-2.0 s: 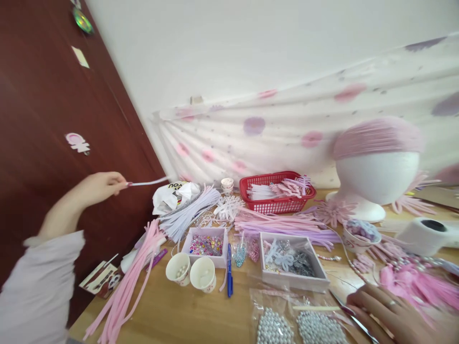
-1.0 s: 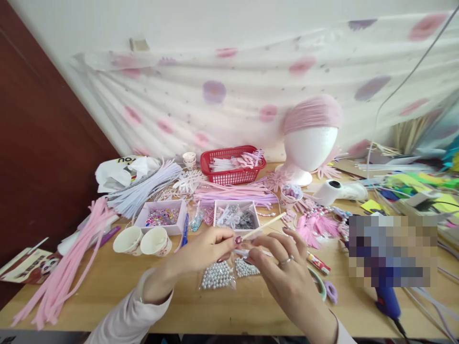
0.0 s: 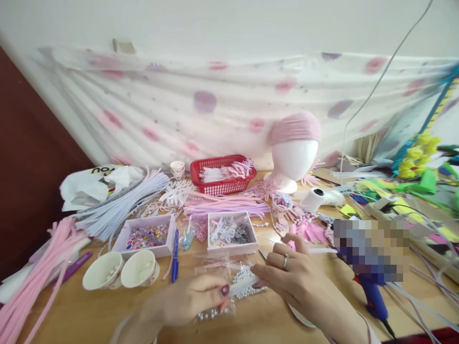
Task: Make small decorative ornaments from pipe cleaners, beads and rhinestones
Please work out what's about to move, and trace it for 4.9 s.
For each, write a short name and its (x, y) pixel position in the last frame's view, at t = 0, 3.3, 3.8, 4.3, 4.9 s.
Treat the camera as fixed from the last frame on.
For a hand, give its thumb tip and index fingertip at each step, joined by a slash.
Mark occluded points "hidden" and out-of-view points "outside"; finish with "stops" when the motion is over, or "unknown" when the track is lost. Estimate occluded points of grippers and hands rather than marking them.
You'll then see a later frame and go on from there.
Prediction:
pale blue pipe cleaner: (247, 282) hidden hidden (250, 232) (264, 257)
long wooden skewer: hidden hidden hidden (329, 172) (289, 319)

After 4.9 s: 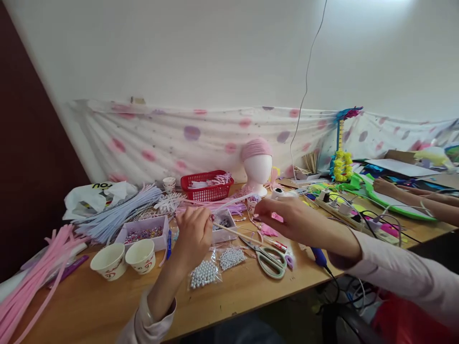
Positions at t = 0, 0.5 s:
pale blue pipe cleaner: (229, 204) (225, 241)
long wooden skewer: (247, 239) (245, 296)
left hand: (210, 219)/(211, 230) (213, 238)/(223, 240)
right hand: (255, 218)/(255, 221) (228, 237)/(227, 247)

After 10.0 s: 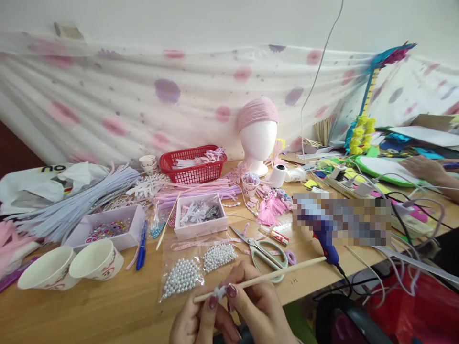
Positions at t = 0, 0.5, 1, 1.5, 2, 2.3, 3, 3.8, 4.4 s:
pale blue pipe cleaner: (221, 291) (227, 315) (219, 290) (221, 288) (221, 282) (217, 271) (211, 284) (195, 272) (186, 272)
long wooden skewer: (260, 279) (248, 289) (243, 267) (225, 279) (250, 292) (261, 265) (253, 286) (227, 275) (214, 271)
right hand: (227, 283)/(225, 296) (230, 280)/(243, 309) (224, 267)/(225, 297) (226, 297)/(242, 313) (230, 268)/(228, 279) (222, 257)/(224, 274) (221, 259)/(241, 273) (203, 243)/(220, 254) (197, 252)/(215, 265)

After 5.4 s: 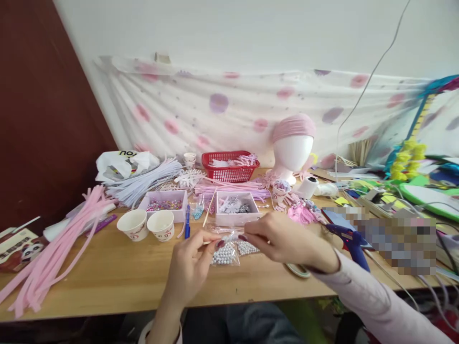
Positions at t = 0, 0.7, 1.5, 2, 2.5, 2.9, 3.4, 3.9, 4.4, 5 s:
pale blue pipe cleaner: (233, 236) (241, 236) (246, 241) (255, 250) (262, 245) (259, 229) (251, 235) (274, 255) (263, 231) (258, 225)
long wooden skewer: (242, 238) (252, 235) (255, 240) (272, 251) (276, 250) (274, 230) (263, 233) (284, 264) (263, 231) (277, 229)
left hand: (217, 240)/(220, 242) (220, 243)/(224, 243) (228, 240)/(219, 243) unknown
right hand: (242, 238)/(262, 247) (256, 239)/(276, 251) (261, 243)/(261, 266) (272, 268)/(291, 281) (284, 246)/(300, 263) (284, 227)/(275, 236) (272, 242)/(268, 252) (300, 272)/(324, 269) (271, 224)/(273, 238) (287, 226)/(293, 246)

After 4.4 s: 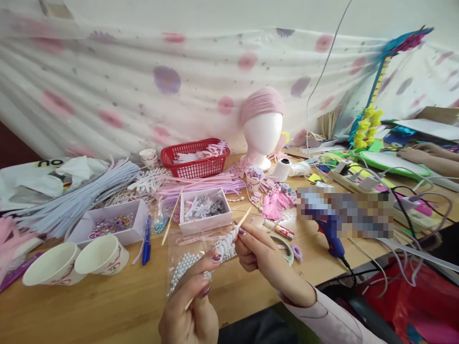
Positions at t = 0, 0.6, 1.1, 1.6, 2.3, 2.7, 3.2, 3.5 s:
pale blue pipe cleaner: (224, 247) (217, 241) (226, 254) (220, 246) (212, 253) (210, 259) (216, 266) (223, 268)
long wooden skewer: (224, 247) (241, 241) (230, 247) (241, 254) (224, 249) (218, 255) (242, 276) (248, 282)
left hand: (204, 283)/(203, 281) (186, 238)/(184, 239) (210, 294)/(223, 293) (192, 235)/(189, 235) (176, 263)/(175, 258) (176, 271)/(166, 245) (187, 246)/(189, 248) (192, 248)/(191, 245)
right hand: (236, 231)/(241, 247) (250, 240)/(261, 260) (236, 247)/(241, 263) (246, 253)/(258, 275) (246, 236)/(252, 276) (238, 239)/(249, 276) (252, 279)/(236, 265) (252, 289)/(236, 270)

